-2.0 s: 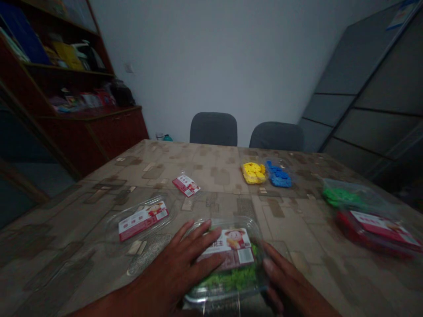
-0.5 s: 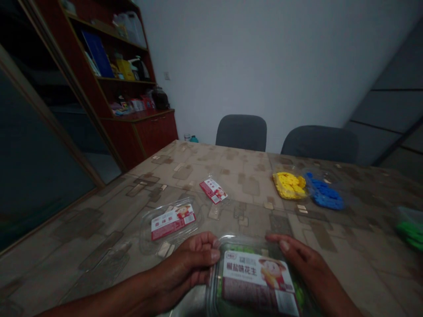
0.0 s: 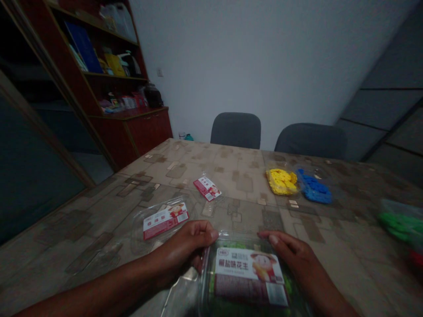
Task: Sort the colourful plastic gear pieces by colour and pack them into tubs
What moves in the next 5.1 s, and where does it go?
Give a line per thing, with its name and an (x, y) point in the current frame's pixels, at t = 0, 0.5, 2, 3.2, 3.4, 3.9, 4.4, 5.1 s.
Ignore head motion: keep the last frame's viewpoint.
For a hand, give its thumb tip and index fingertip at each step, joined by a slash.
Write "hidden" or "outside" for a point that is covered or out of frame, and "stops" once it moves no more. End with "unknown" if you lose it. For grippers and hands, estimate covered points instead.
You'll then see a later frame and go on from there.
clear tub of light green gear pieces: (251, 291) (254, 291) (253, 287) (250, 278) stops
clear lid with maroon and white label: (250, 276) (249, 277) (255, 276) (162, 181) stops
clear lid with red and white label: (208, 188) (208, 188) (208, 188) (208, 188) (208, 188) (208, 188) (211, 190) (240, 203)
left hand: (222, 233)/(211, 244) (221, 242)/(208, 248) (218, 243)/(234, 234) (159, 169)/(157, 165) (190, 194)/(194, 190) (210, 209)/(212, 214) (211, 175)/(209, 169) (214, 182)/(217, 176)
right hand: (266, 235)/(258, 238) (274, 229)/(264, 241) (284, 226)/(276, 234) (279, 231)/(271, 232) (280, 228)/(271, 229) (283, 228)/(277, 227) (284, 227)/(278, 227) (305, 215)/(281, 211)

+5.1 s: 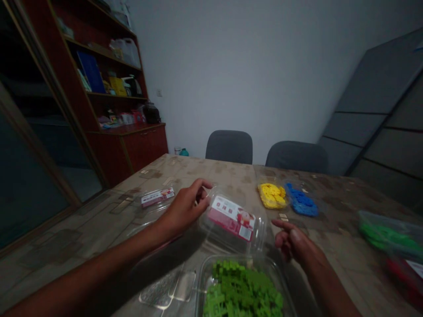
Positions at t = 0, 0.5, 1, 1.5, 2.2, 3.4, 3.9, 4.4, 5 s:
clear tub of light green gear pieces: (243, 290) (243, 290) (242, 307) (243, 307) (244, 310) (247, 311) (251, 314) (259, 286) (307, 248)
clear lid with red and white label: (233, 217) (240, 275) (245, 298) (244, 298) (245, 301) (248, 304) (251, 303) (260, 272) (308, 238)
left hand: (208, 198)/(211, 192) (208, 257)/(207, 234) (210, 283)/(211, 263) (210, 290)/(209, 273) (210, 257)/(204, 273) outside/(207, 282) outside/(212, 274) (230, 299)/(220, 253) (255, 278)/(246, 247)
right hand: (288, 227)/(270, 225) (272, 248)/(266, 252) (268, 260)/(262, 264) (268, 255)/(264, 263) (263, 251)/(264, 268) (277, 254)/(265, 267) unknown

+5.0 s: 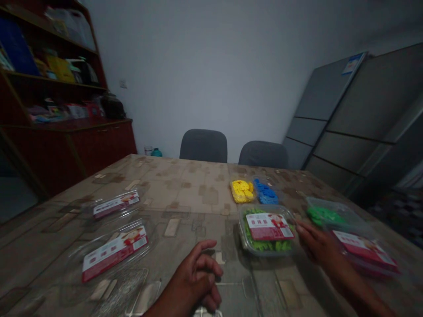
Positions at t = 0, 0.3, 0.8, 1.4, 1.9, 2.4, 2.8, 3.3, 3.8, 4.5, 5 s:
clear tub of light green gear pieces: (268, 235) (280, 243) (279, 243) (290, 223) (297, 229) stops
clear lid with red and white label: (269, 226) (281, 235) (279, 234) (292, 217) (299, 222) stops
clear lid with red and white label: (115, 252) (115, 252) (115, 252) (115, 252) (115, 252) (115, 252) (115, 252) (115, 252) (123, 247) (185, 289) (195, 292)
clear tub of yellow gear pieces: (243, 191) (243, 191) (243, 191) (243, 191) (243, 191) (243, 191) (238, 193) (224, 224) (190, 299) (190, 299) (197, 303)
left hand: (220, 273)/(214, 244) (229, 278)/(228, 253) (281, 272)/(270, 222) (289, 243)/(283, 214) (285, 269)/(286, 229) (174, 294)/(198, 251) (118, 227)/(131, 207) (112, 247)/(130, 223) (107, 285)/(139, 226) outside/(196, 267) outside/(204, 276)
right hand: (294, 228)/(287, 226) (308, 235)/(301, 239) (295, 261)/(282, 227) (313, 240)/(292, 225) (313, 243)/(300, 229) (251, 207)/(246, 194) (241, 203)/(241, 204) unknown

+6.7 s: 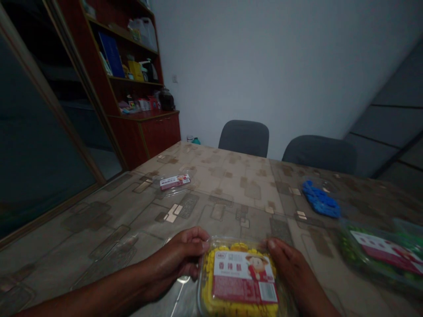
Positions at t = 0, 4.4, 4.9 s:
clear lid with red and white label: (243, 276) outside outside
clear tub of yellow gear pieces: (241, 285) outside outside
clear tub of blue gear pieces: (322, 201) (322, 201) (310, 193)
left hand: (215, 245)/(208, 246) (310, 235)/(297, 234) (286, 234)/(289, 235)

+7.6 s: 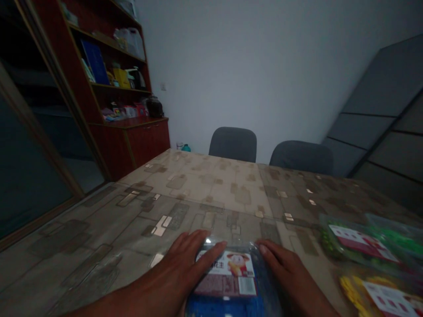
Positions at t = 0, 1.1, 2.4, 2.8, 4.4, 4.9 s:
clear lid with maroon and white label: (225, 273) (228, 278) (230, 282) (229, 280) (232, 284) (228, 283)
clear tub of blue gear pieces: (229, 291) (230, 294) (231, 294) (232, 295) (232, 300) (224, 293)
left hand: outside/(224, 251) (201, 255)/(193, 257) (209, 241)/(204, 247) (208, 242)/(204, 250) outside/(235, 267) outside/(216, 253)
right hand: (257, 244)/(248, 256) (257, 241)/(257, 263) (255, 240)/(255, 259) (244, 235)/(257, 254) unknown

